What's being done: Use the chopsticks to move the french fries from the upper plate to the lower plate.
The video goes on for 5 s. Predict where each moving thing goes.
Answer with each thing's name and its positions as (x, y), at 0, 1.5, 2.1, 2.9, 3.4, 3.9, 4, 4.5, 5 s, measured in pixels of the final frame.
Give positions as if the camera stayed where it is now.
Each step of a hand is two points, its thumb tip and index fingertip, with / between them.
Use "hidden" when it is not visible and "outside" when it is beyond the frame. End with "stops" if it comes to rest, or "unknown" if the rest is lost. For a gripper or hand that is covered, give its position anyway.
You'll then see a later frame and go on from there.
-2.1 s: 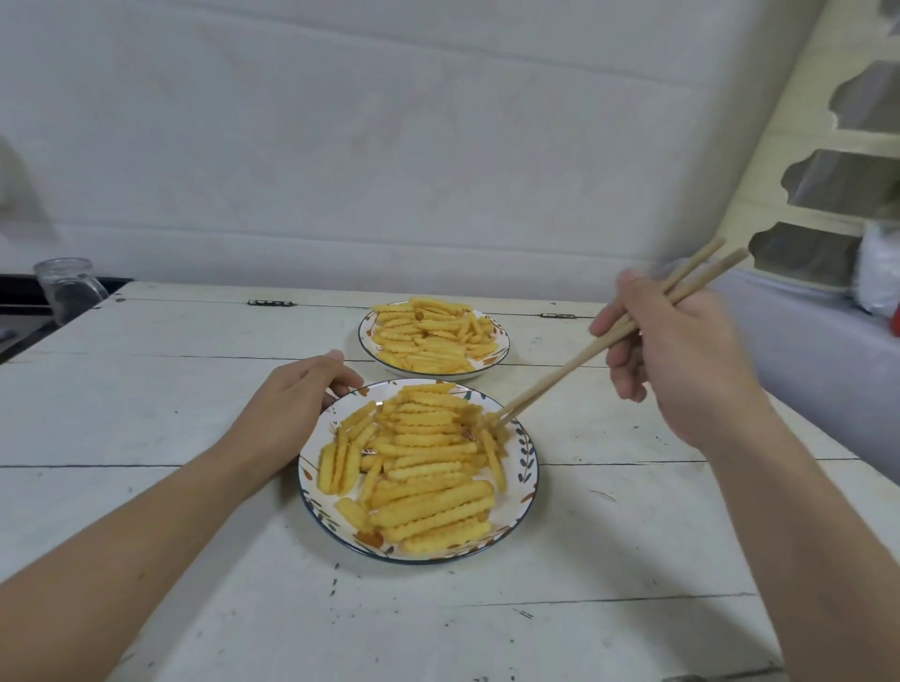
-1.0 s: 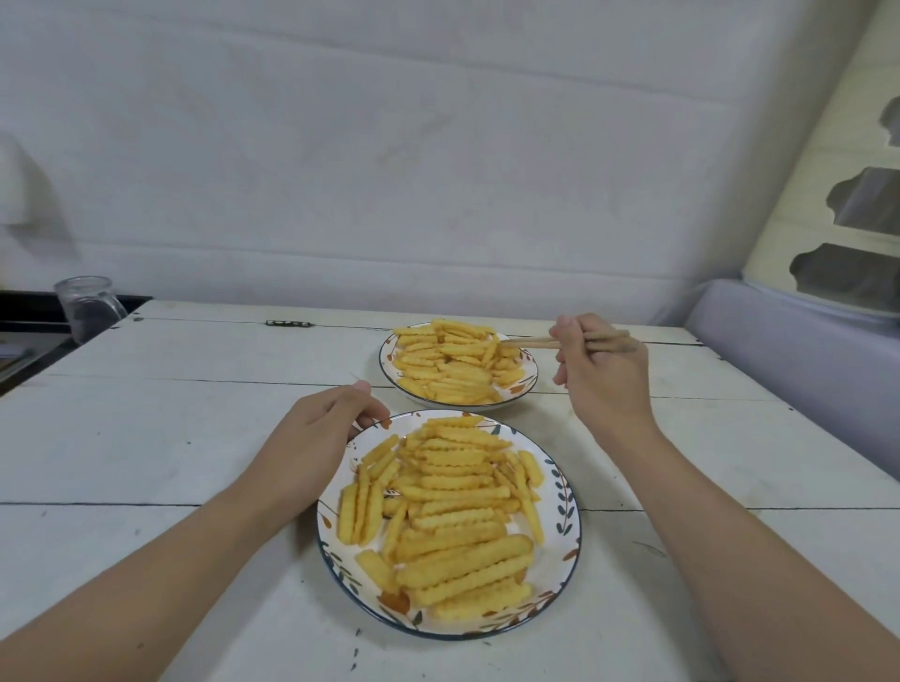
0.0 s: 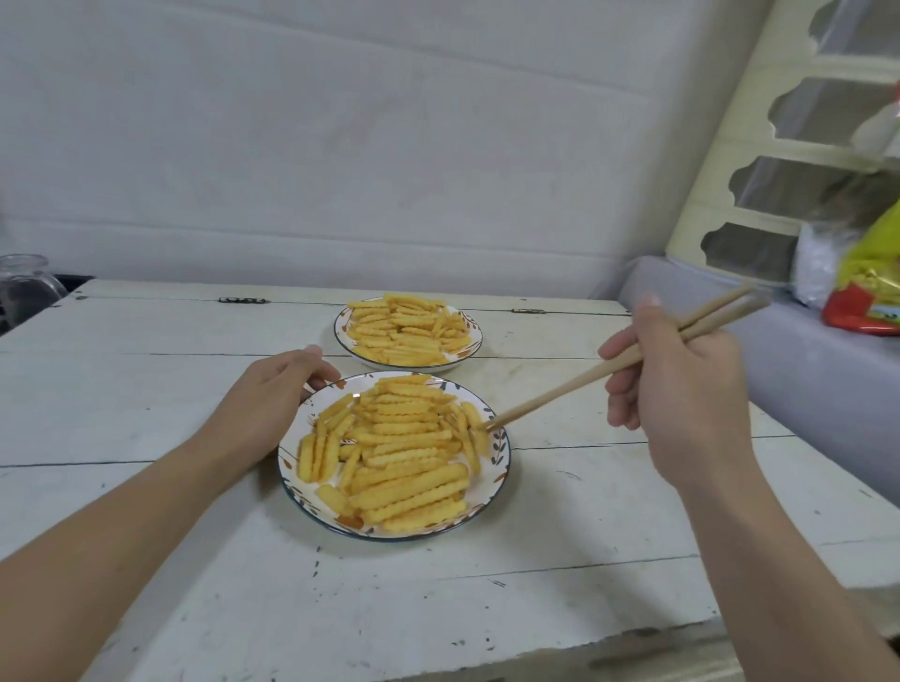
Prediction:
pair of wooden chopsticks: (626, 359) (550, 278) (546, 293) (485, 305) (528, 283) (514, 298) (532, 283) (509, 305) (520, 310)
crinkle-cut fry: hidden hidden hidden (401, 314) (399, 310) (396, 384) (404, 386) stops
right hand: (649, 296)/(609, 357) (549, 211)/(542, 269) (533, 223)/(534, 290) (496, 278)/(480, 297) (568, 234)/(529, 274) (536, 229)/(511, 284) (562, 218)/(532, 271) (524, 262)/(498, 297) (541, 263)/(516, 301)

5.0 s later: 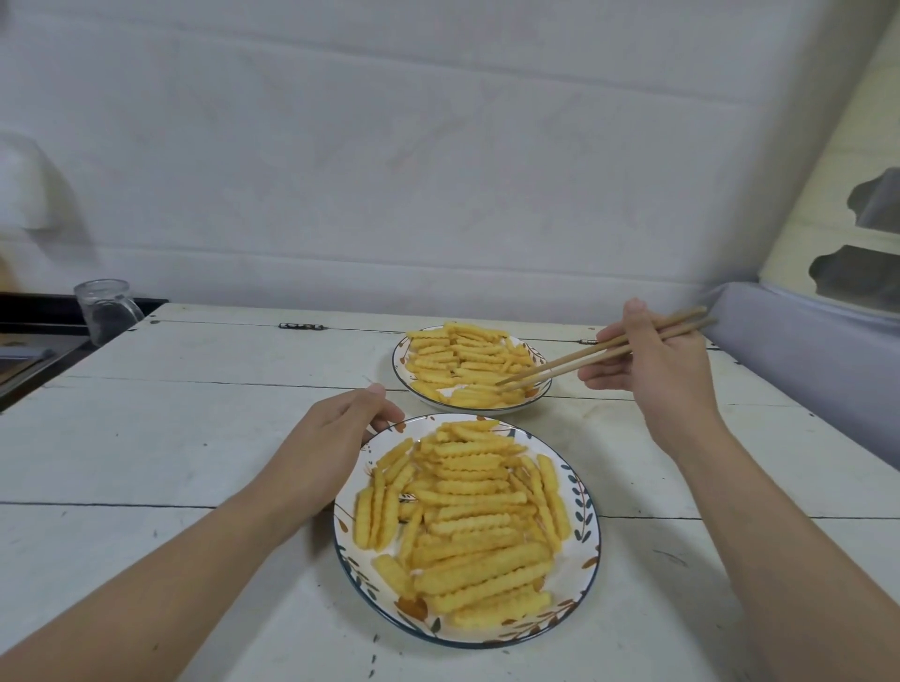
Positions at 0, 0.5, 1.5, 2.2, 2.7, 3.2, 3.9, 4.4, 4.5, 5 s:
pair of wooden chopsticks: (605, 350) (605, 350) (612, 356) (583, 358) (614, 340) (621, 378) (599, 360) (596, 355) (605, 349) (605, 361)
crinkle-cut fry: (492, 387) (496, 387) (467, 431) stops
long crinkle-cut fry: hidden hidden hidden (469, 387) (465, 367) (473, 484) (479, 493) stops
right hand: (632, 297)/(598, 339) (636, 301)/(606, 342) (649, 283)/(618, 337) (603, 311)/(574, 348) (670, 284)/(622, 328) (657, 286)/(629, 351) (626, 308)/(592, 349) (627, 303)/(593, 346) (646, 300)/(608, 340) (636, 311)/(606, 350)

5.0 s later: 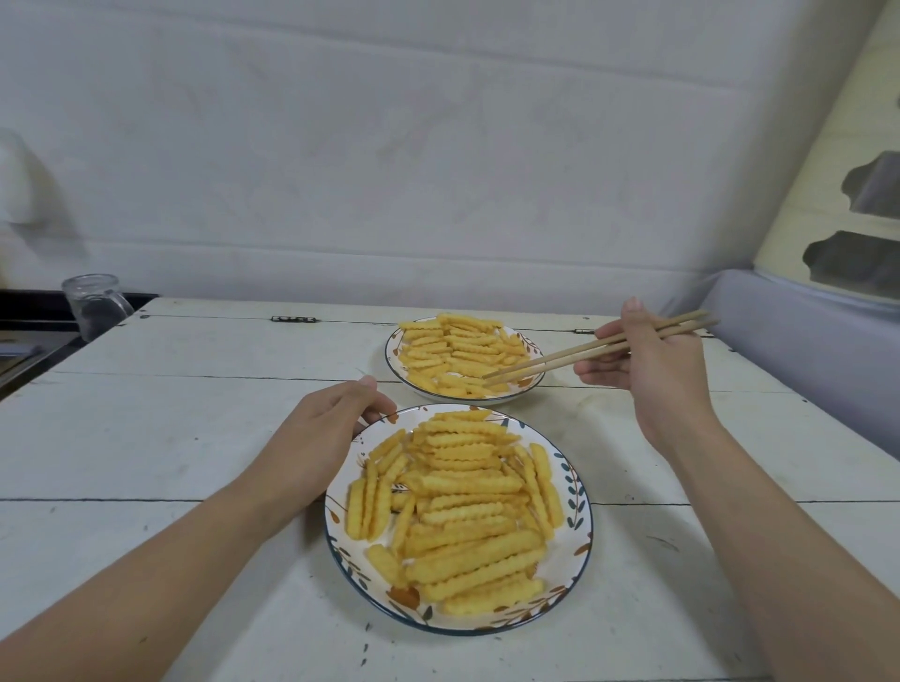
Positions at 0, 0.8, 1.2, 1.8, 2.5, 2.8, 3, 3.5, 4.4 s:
pair of wooden chopsticks: (598, 349) (578, 351) (612, 355) (626, 334) (566, 369) (545, 386) (606, 331) (561, 353) (640, 349)
long crinkle-cut fry: (457, 384) (457, 382) (465, 442) (476, 502) stops
crinkle-cut fry: hidden hidden hidden (510, 374) (429, 449) (414, 480) hidden hidden hidden
crinkle-cut fry: hidden hidden hidden hidden hidden hidden hidden (455, 390) (502, 456)
left hand: (367, 371)/(398, 414) (367, 371)/(399, 416) (369, 373)/(397, 415) (367, 372)/(397, 415) (352, 366)/(383, 401) (352, 367)/(381, 403) (356, 369)/(384, 404) stops
right hand: (629, 298)/(599, 338) (610, 301)/(579, 340) (657, 267)/(631, 326) (659, 278)/(625, 323) (626, 277)/(594, 333) (576, 300)/(556, 355) (637, 282)/(608, 316) (581, 307)/(557, 342) (687, 256)/(661, 318)

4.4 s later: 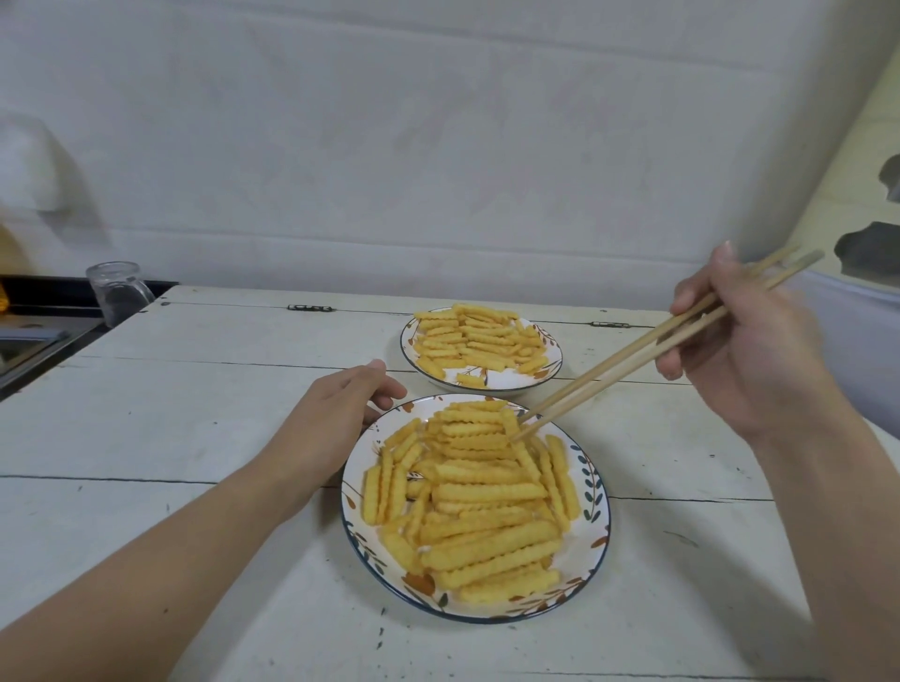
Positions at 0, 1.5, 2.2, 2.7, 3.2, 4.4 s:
pair of wooden chopsticks: (664, 340) (627, 327) (661, 310) (599, 341) (621, 333) (595, 336)
crinkle-cut fry: hidden (477, 356) (485, 452) (485, 452) (485, 452) hidden
crinkle-cut fry: hidden hidden hidden (484, 357) (486, 359) (479, 476)
right hand: (716, 244)/(688, 308) (666, 270)/(628, 316) (715, 252)/(678, 292) (618, 295)/(591, 328) (660, 277)/(623, 320) (613, 293)/(585, 325)

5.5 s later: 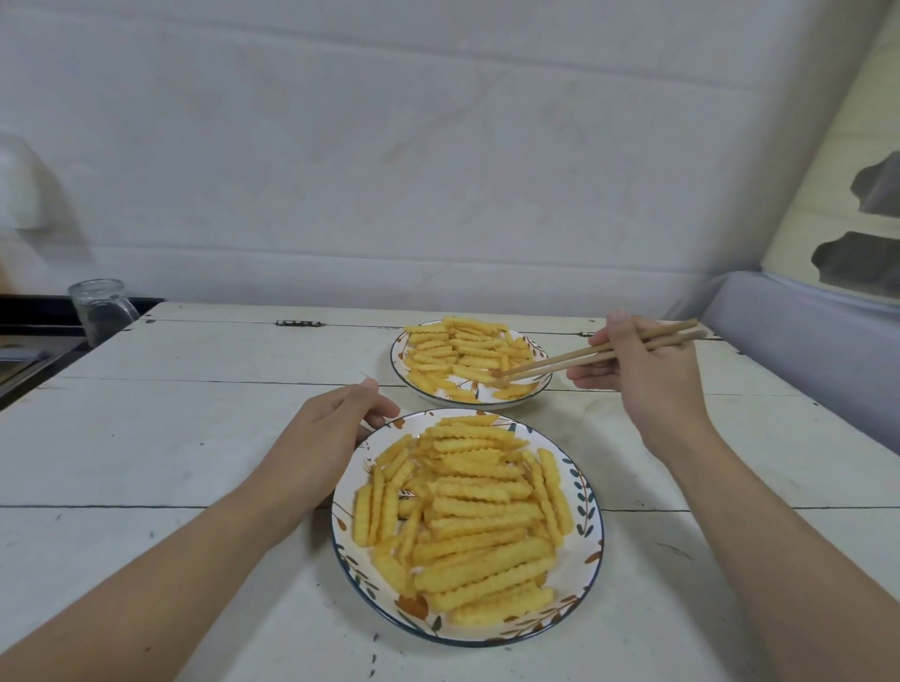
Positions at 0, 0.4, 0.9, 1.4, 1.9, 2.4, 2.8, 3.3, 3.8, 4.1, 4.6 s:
pair of wooden chopsticks: (602, 352) (630, 333) (622, 383) (635, 331) (596, 346) (591, 353) (615, 339) (591, 354) (643, 343) (661, 380) (642, 314)
long crinkle-cut fry: (482, 375) (488, 365) (471, 508) (483, 512) stops
thick crinkle-cut fry: hidden hidden hidden hidden hidden hidden hidden (489, 383) (473, 425) (482, 513) (479, 545)
right hand: (616, 306)/(593, 342) (679, 278)/(639, 322) (659, 286)/(637, 348) (657, 288)/(628, 320) (628, 296)/(595, 336) (629, 303)/(599, 339) (658, 290)/(617, 330) (612, 308)/(584, 346) (690, 253)/(655, 317) (703, 259)/(664, 347) (669, 248)/(644, 299)

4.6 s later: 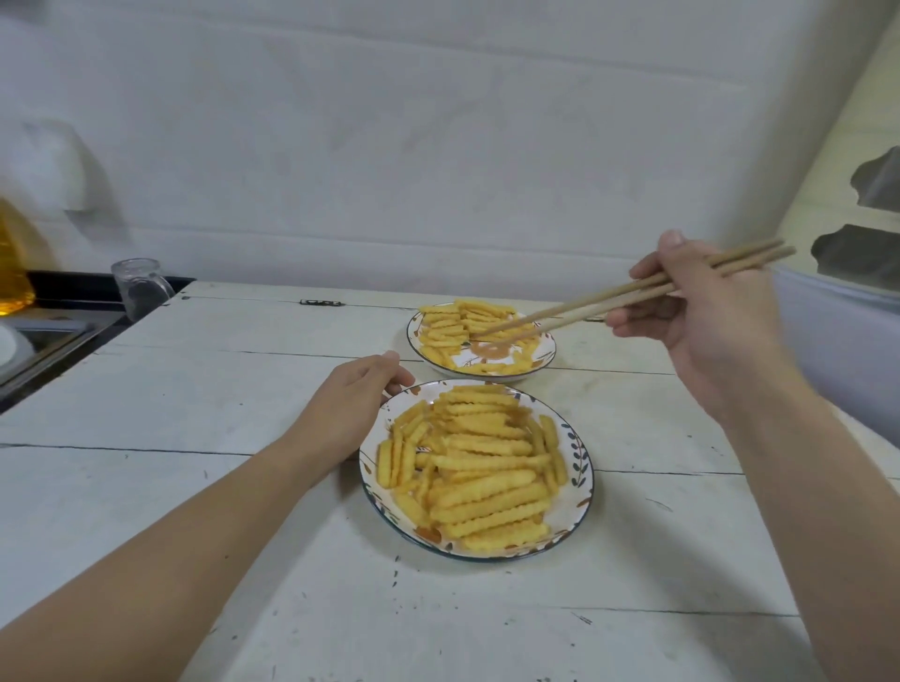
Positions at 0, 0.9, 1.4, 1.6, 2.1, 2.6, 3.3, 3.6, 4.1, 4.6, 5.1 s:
pair of wooden chopsticks: (633, 293) (576, 318) (577, 308) (574, 321) (569, 323) (543, 337) (592, 327) (564, 325) (601, 309) (612, 320) (587, 320)
small crinkle-cut fry: hidden (434, 376) (413, 421) (413, 421) (413, 421) hidden hidden hidden hidden hidden hidden
small crinkle-cut fry: hidden hidden hidden (445, 344) (450, 343) (412, 414) stops
small crinkle-cut fry: hidden hidden hidden hidden hidden hidden (491, 366) (432, 374) (407, 405) stops
small crinkle-cut fry: hidden hidden hidden hidden hidden hidden hidden (515, 362) (515, 362) (518, 361) (457, 374)
left hand: (390, 348)/(413, 385) (375, 341)/(404, 374) (369, 340)/(403, 372) (375, 343)/(406, 375) (377, 342)/(407, 374) (364, 338)/(399, 369) (372, 340)/(403, 372) stops
right hand: (658, 235)/(634, 279) (621, 256)/(582, 302) (615, 257)/(583, 292) (597, 279)/(566, 310) (591, 278)/(561, 314) (582, 273)/(553, 316) (608, 282)/(586, 319) (606, 265)/(574, 307) (635, 260)/(603, 295) (633, 269)/(609, 310) (638, 253)/(602, 301)

